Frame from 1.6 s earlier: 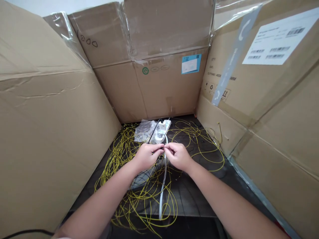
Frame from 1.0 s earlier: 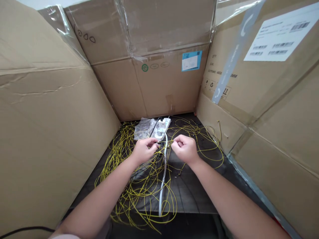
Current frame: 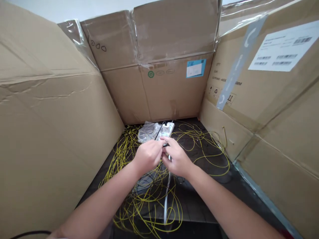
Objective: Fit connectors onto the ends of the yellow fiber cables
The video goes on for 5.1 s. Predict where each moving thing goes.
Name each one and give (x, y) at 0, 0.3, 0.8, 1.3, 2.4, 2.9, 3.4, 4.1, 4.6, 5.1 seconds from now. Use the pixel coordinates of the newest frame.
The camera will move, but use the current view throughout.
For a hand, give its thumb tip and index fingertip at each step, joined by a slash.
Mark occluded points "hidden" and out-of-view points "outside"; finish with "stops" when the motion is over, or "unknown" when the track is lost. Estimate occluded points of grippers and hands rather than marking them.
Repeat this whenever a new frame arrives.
yellow fiber cable: (163, 146) (167, 148) (175, 134) (175, 133) (162, 144) (170, 142) (168, 144) (163, 149) stops
left hand: (161, 149)/(166, 143) (160, 148)/(164, 143) (141, 138)/(143, 137) (144, 138)/(147, 136) (159, 145)/(166, 143) (161, 145)/(164, 144) (159, 146)/(160, 149) (159, 149)/(160, 152) (155, 145)/(161, 149) (161, 151)/(157, 156)
right hand: (164, 155)/(161, 156) (174, 152)/(174, 156) (211, 133)/(208, 134) (200, 136)/(199, 139) (166, 148)/(167, 152) (177, 145)/(178, 147) (175, 145)/(178, 150) (169, 147)/(165, 143) (165, 149)/(162, 150) (165, 150)/(163, 153)

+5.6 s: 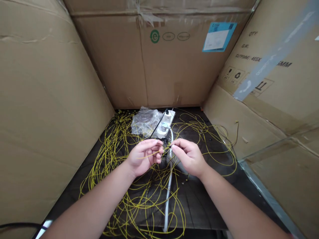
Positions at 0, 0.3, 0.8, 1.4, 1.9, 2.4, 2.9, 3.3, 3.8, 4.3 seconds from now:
left hand: (158, 143)/(163, 144) (163, 146)/(164, 146) (164, 146)/(158, 148) (162, 151)/(167, 147) (162, 151)/(166, 149) (161, 148)/(160, 148) (162, 147)/(164, 146) (154, 143)/(157, 146) (150, 142)/(150, 136) (167, 152)/(169, 152)
right hand: (173, 147)/(171, 151) (172, 148)/(169, 151) (170, 149)/(168, 152) (172, 144)/(171, 150) (171, 144)/(172, 151) (170, 143)/(171, 149) (170, 145)/(170, 152) (170, 143)/(172, 150) (171, 145)/(171, 152) (169, 149)/(177, 158)

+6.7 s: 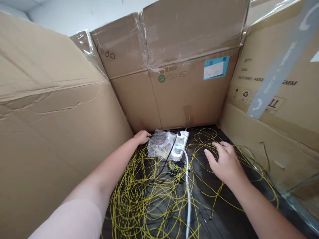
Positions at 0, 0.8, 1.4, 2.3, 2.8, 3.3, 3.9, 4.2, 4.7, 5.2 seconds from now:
yellow fiber cable: hidden hidden (140, 147) (126, 106) (168, 132) (161, 99) (134, 116) (141, 100) (160, 98) (201, 95)
left hand: (149, 139)/(152, 136) (147, 139)/(150, 138) (148, 138)/(149, 138) (78, 40)/(75, 39) (156, 92)/(151, 93) (163, 101)/(156, 85) (160, 149)/(151, 140) (160, 153)/(154, 145) (161, 155)/(156, 147) (153, 157)/(145, 145)
right hand: (207, 151)/(213, 143) (205, 151)/(211, 144) (205, 152)/(210, 145) (204, 153)/(209, 145) (188, 163)/(189, 147) (147, 99)/(146, 109) (119, 57)/(116, 73) (139, 9)/(124, 19) unknown

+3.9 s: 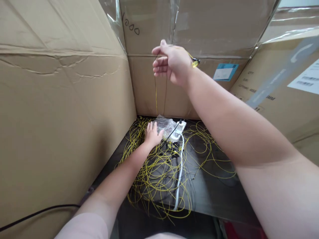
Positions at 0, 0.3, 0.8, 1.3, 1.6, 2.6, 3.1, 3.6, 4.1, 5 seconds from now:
yellow fiber cable: (157, 96) (162, 84) (184, 86) (221, 90) (194, 137) (180, 145) (179, 143) (179, 142) (177, 144) (175, 142)
left hand: (163, 130)/(156, 122) (163, 133)/(157, 126) (163, 135)/(158, 129) (156, 135)/(150, 125) (148, 128)/(143, 137) (180, 142)/(180, 144) (177, 143)/(178, 146) (177, 143)/(178, 147) (175, 144)/(176, 149) (172, 141)/(171, 146)
right hand: (164, 42)/(153, 55) (192, 4)/(175, 6) unknown

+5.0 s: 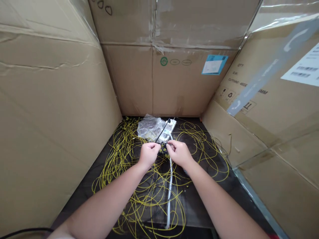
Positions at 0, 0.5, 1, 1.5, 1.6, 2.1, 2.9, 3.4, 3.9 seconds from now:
yellow fiber cable: (165, 145) (170, 152) (173, 147) (181, 135) (188, 131) (171, 143) (199, 116) stops
left hand: (161, 146)/(160, 151) (172, 150)/(172, 149) (175, 146)/(174, 150) (167, 144)/(166, 148) (167, 145)/(167, 150) (177, 143)/(176, 145) (172, 139)/(170, 144) (169, 150)/(168, 155) (160, 156)/(160, 162)
right hand: (167, 146)/(166, 145) (168, 150)/(171, 157) (179, 148)/(183, 153) (219, 117)/(219, 123) (235, 106)/(236, 112) (174, 144)/(174, 143) (237, 94)/(229, 101) (241, 81)/(236, 88) (259, 70)/(252, 75)

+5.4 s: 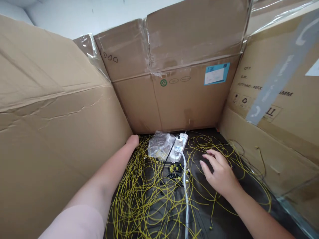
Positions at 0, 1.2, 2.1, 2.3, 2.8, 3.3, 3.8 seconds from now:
yellow fiber cable: (137, 146) (173, 170) (177, 172) (173, 169) (175, 172) (183, 177) (181, 162)
left hand: (141, 141)/(139, 140) (174, 171)/(176, 172) (175, 168)/(174, 175) (171, 167)/(171, 172) (175, 165)/(176, 172) (185, 175)/(184, 168) (171, 165)/(173, 168)
right hand: (203, 162)/(203, 156) (192, 177)/(188, 163) (179, 174)/(183, 175) (177, 171)/(179, 172) (175, 173)/(176, 175) (182, 176)/(181, 177) (205, 157)/(207, 161)

